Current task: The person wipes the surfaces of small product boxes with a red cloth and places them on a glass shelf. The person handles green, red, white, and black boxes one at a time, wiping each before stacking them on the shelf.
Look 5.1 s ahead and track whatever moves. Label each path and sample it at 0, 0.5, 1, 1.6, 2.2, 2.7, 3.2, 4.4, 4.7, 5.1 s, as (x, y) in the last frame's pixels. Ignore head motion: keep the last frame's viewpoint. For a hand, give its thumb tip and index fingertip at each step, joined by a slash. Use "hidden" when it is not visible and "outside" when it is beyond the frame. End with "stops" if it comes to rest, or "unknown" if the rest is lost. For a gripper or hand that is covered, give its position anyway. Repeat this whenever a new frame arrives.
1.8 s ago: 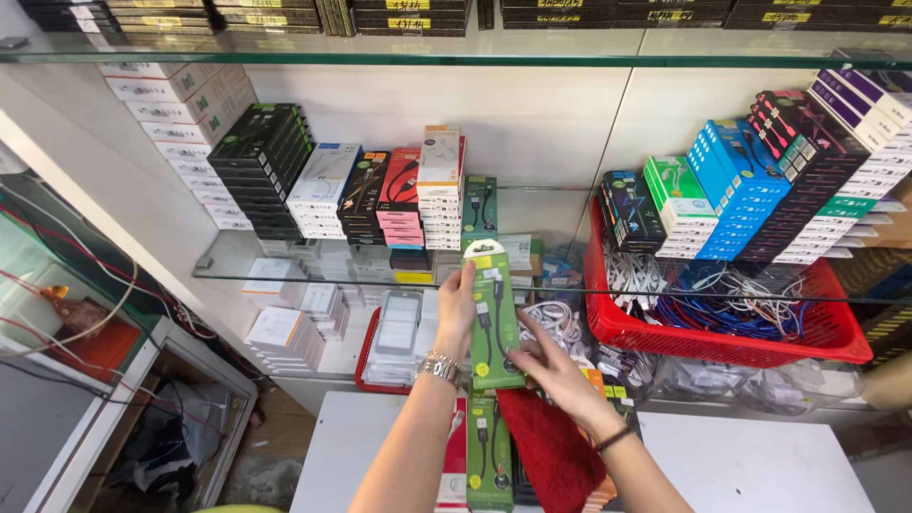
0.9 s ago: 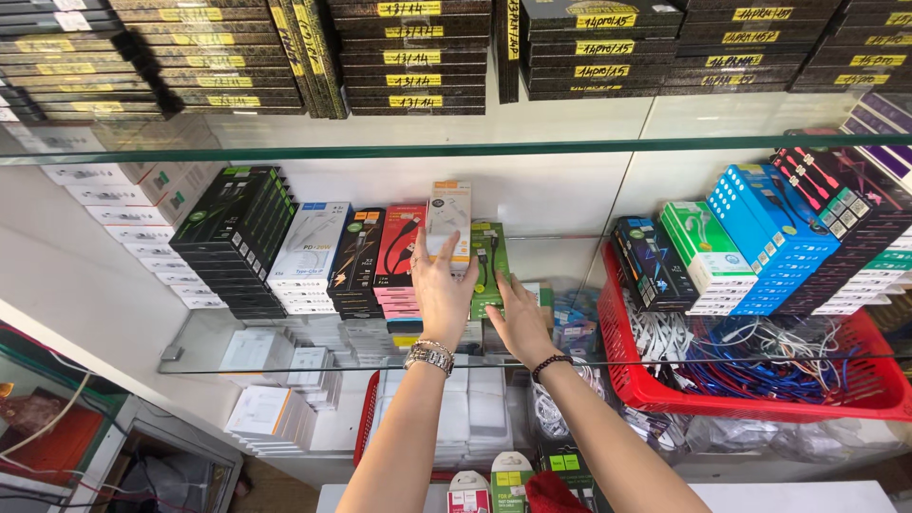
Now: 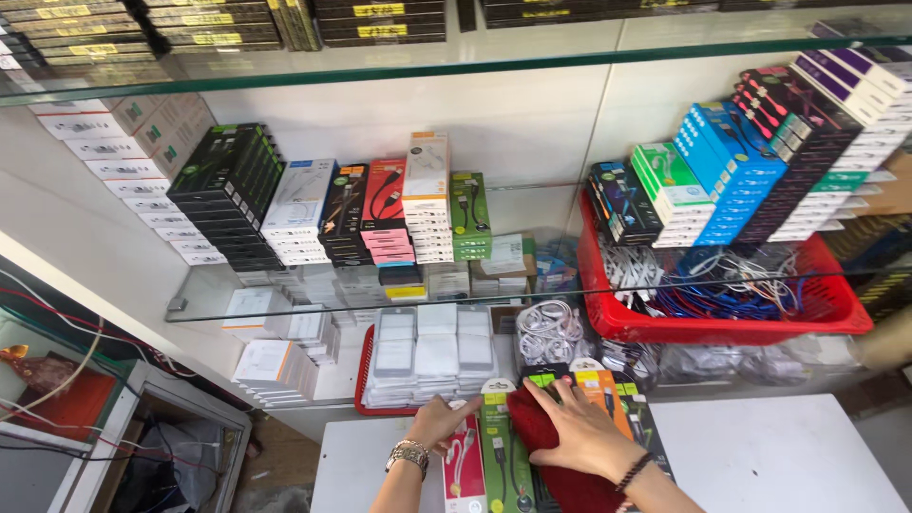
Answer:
red cloth: (559, 453) (567, 398) (555, 412) (494, 380) (523, 344) (526, 394) (509, 382) (544, 298) stops
green cable box: (503, 449) (503, 449) (503, 449) (487, 393) (485, 349) (432, 357) (423, 349) (468, 193) stops
left hand: (481, 396)/(450, 419) (469, 403)/(438, 404) (481, 397)/(448, 395) (457, 348)/(479, 337) (510, 368)/(494, 351) (419, 328)/(411, 317) (395, 338)/(404, 328) (460, 193)/(410, 157) (458, 202)/(415, 172) (452, 218)/(408, 187)
right hand: (539, 459)/(532, 382) (552, 372)/(567, 344) (546, 399)/(552, 360) (494, 413)/(489, 363) (515, 326)/(511, 296) (492, 385)/(490, 346) (489, 362)/(504, 323) (475, 182)/(476, 175) (450, 159)/(449, 166) (503, 231)/(491, 230)

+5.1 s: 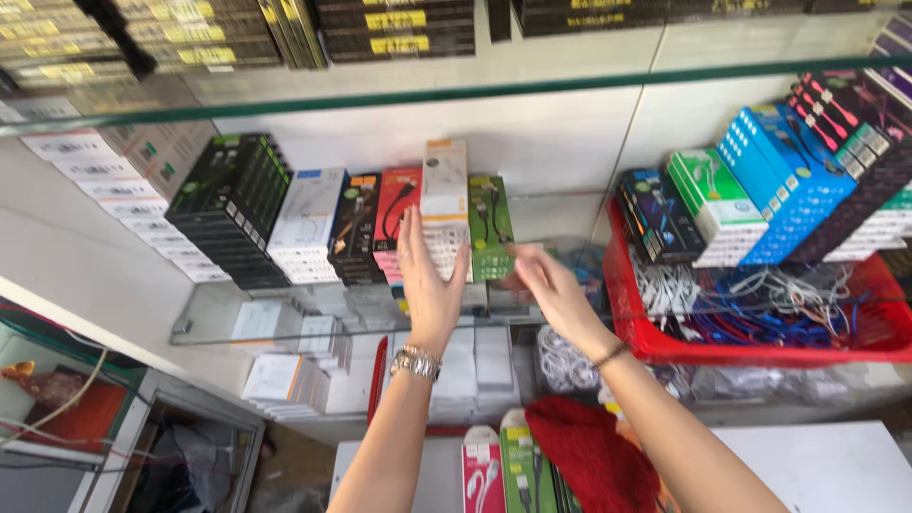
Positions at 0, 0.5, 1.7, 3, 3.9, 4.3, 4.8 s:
red cloth: (591, 453) (616, 467) (566, 472) (563, 427) (606, 451) stops
green cable box: (524, 467) (530, 497) (527, 471) (485, 433) (520, 315) (489, 204) (488, 203)
left hand: (466, 248)/(417, 213) (519, 442)/(491, 445) (519, 414)/(501, 370) (437, 358)/(435, 346) (485, 283)/(456, 262) (489, 280)/(480, 243) (489, 300)/(481, 263)
right hand: (522, 262)/(508, 256) (583, 436)/(571, 384) (532, 369)/(525, 341) (547, 397)/(540, 354) (543, 347)/(544, 303) (505, 249)/(518, 217) (499, 268)/(513, 221)

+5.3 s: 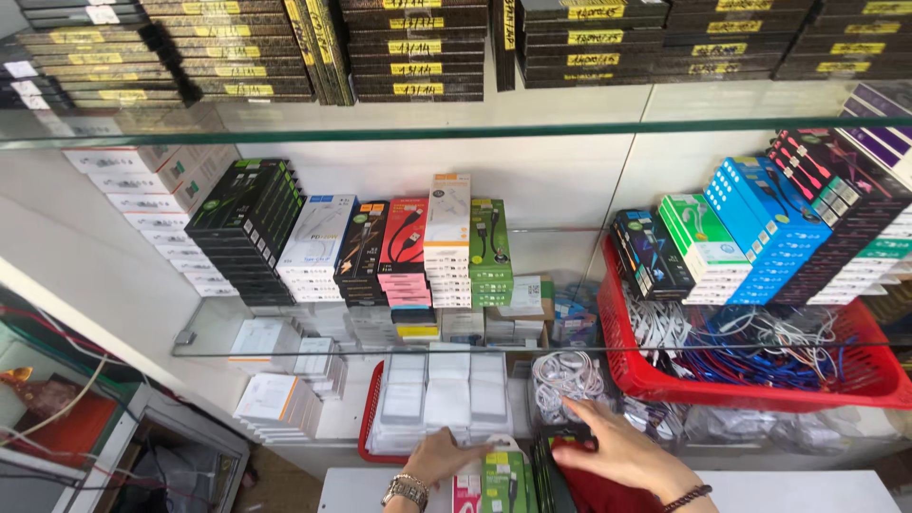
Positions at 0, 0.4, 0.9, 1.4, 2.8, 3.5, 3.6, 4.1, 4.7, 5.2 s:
red cloth: (598, 482) (601, 494) (573, 449) (537, 394) (501, 417) (578, 475) stops
green cable box: (502, 477) (484, 480) (489, 454) (494, 438) (433, 388) (496, 376) (504, 345) (494, 243) (489, 231) (489, 227)
white box with orange trim: (447, 209) (447, 209) (447, 209) (447, 209) (447, 209) (447, 209) (447, 209) (447, 209) (447, 209) (430, 201)
left hand: (488, 449)/(453, 450) (481, 469)/(455, 457) (479, 422)/(471, 416) (498, 410)/(500, 396) (394, 393)/(415, 381) (481, 334)/(466, 321) (489, 313)/(463, 294) (463, 284)/(463, 231) (469, 288)/(460, 233) (454, 240)/(400, 219)
right hand: (560, 457)/(565, 395) (598, 510)/(588, 435) (564, 423)/(577, 387) (529, 379)/(541, 346) (504, 428)/(524, 382) (537, 431)/(533, 386) (536, 398)/(536, 354) (498, 279)/(502, 250) (499, 262)/(508, 236) (532, 297)/(532, 280)

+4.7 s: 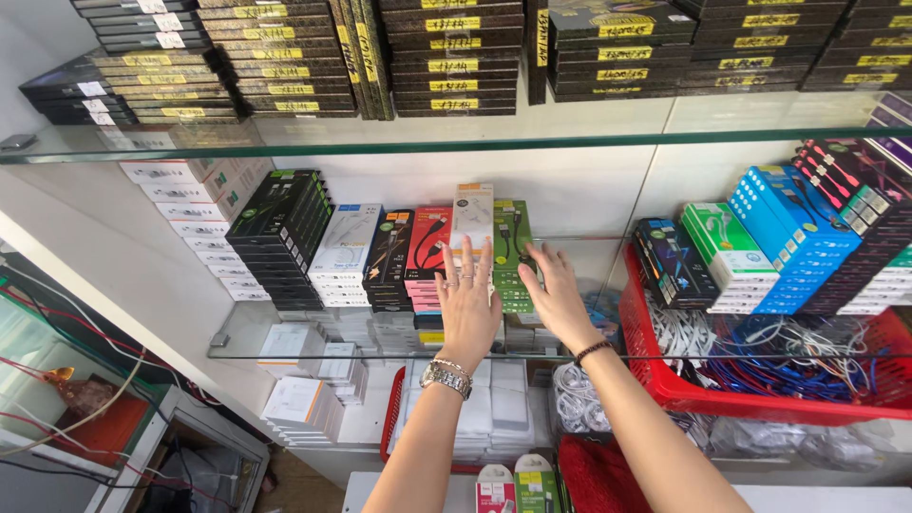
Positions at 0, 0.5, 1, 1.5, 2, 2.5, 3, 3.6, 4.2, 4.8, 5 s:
red cloth: (598, 475) (598, 475) (598, 475) (597, 500) (555, 465) (575, 381) (550, 408) (570, 463) (537, 466) outside (599, 485)
white box with orange trim: (472, 218) (455, 210) (432, 235) stops
red and white cable box: (494, 490) (494, 490) (494, 490) outside (496, 489) (522, 471) (530, 433) (431, 419) (473, 420) (479, 401) (501, 365)
left hand: (493, 295)/(484, 241) (478, 248)/(425, 227) (444, 263)/(402, 236) (508, 498)/(471, 499) (485, 438)/(480, 427) (535, 429)/(529, 412) (550, 442)/(540, 409) (382, 397)/(391, 388) (422, 394)/(413, 383) (456, 349)/(455, 350) (479, 305)/(473, 294)
right hand: (522, 269)/(530, 244) (555, 304)/(555, 288) (546, 320)/(543, 305) outside/(579, 445) (561, 472)/(557, 423) (576, 371)/(569, 347) (561, 396)/(558, 357) (553, 456)/(550, 414) (547, 427)/(525, 413) (561, 445)/(569, 410) (533, 409)/(530, 360)

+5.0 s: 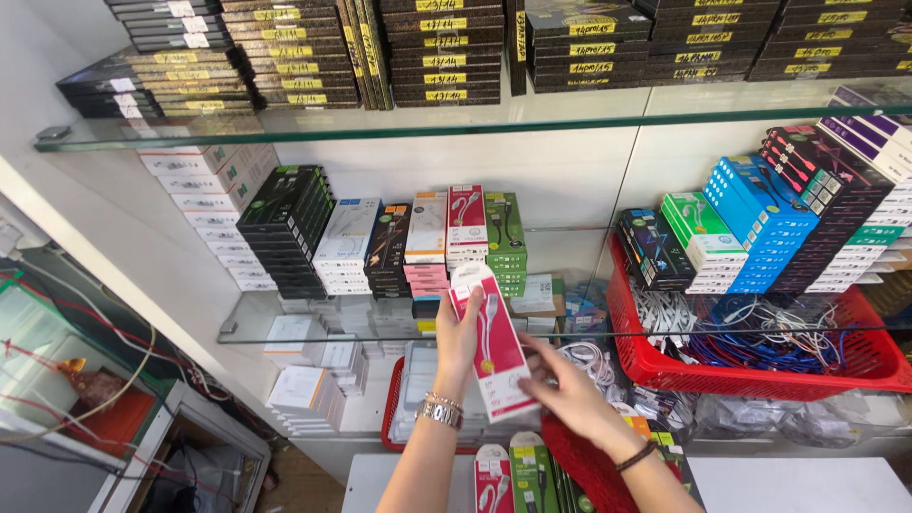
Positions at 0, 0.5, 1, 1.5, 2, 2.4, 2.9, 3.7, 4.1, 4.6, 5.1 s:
red cloth: (584, 463) (584, 463) (584, 463) (584, 463) (593, 460) (533, 438) (545, 396) (553, 416) (573, 429) (588, 451) (588, 451)
red and white cable box: (493, 342) (504, 208) (464, 207) (462, 206) (462, 206) (462, 206) (462, 206) (462, 206) (462, 206) (462, 206) hidden
red and white cable box: (493, 482) (493, 482) (493, 482) (493, 482) (484, 511) (500, 442) (526, 428) (449, 394) (467, 402) (491, 333) (465, 195)
left hand: (473, 289)/(467, 280) (476, 281)/(468, 238) (457, 272)/(442, 233) (450, 352)/(447, 351) (482, 457)/(455, 466) (474, 372)/(496, 369) (528, 420)/(521, 387) (400, 372)/(402, 358) (410, 368)/(414, 360) (470, 276)/(462, 270) (453, 218)/(436, 206)
right hand: (524, 384)/(521, 341) (518, 236)/(528, 214) (476, 240)/(487, 219) (523, 343)/(517, 329) (588, 491)/(569, 417) (507, 443)/(515, 391) (539, 368)/(534, 344) (540, 401)/(543, 370) (568, 424)/(580, 389) (513, 353)/(511, 307) (480, 209)/(500, 190)

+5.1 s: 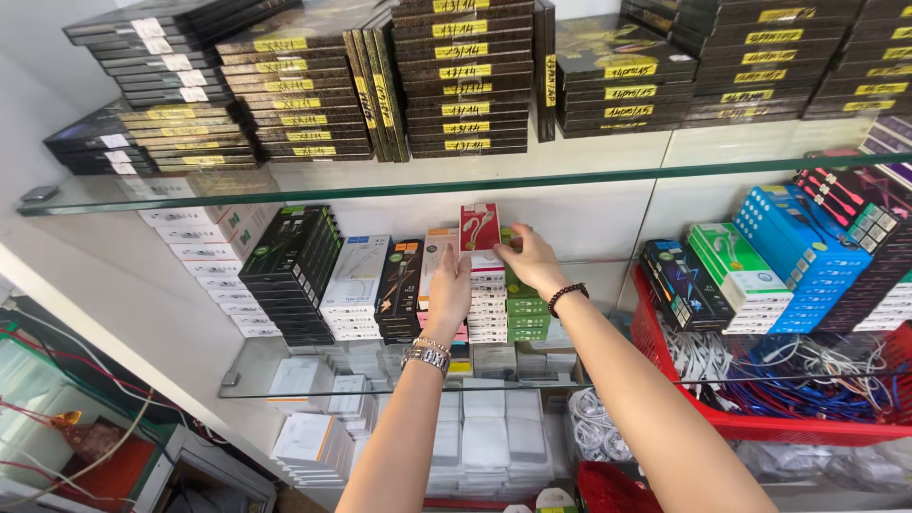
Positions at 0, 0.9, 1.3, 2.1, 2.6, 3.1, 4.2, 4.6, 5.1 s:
red cloth: (610, 489) (610, 489) outside outside (563, 448) (562, 452) (617, 484) (621, 509) (621, 509)
red and white cable box: outside outside outside outside outside outside (489, 470) (527, 408) (486, 231)
left hand: (466, 255)/(447, 241) (462, 383)/(469, 382) outside (484, 448)/(521, 447) (546, 480)/(544, 445) (535, 447)/(527, 429) (434, 415)/(442, 415) (499, 353)/(472, 326) (448, 259)/(434, 244)
right hand: (495, 244)/(514, 223) (574, 334)/(564, 322) (580, 503)/(579, 435) outside/(540, 466) (557, 438)/(557, 392) (550, 425)/(534, 411) (600, 490)/(618, 457) (547, 419)/(541, 365) (492, 231)/(513, 214)

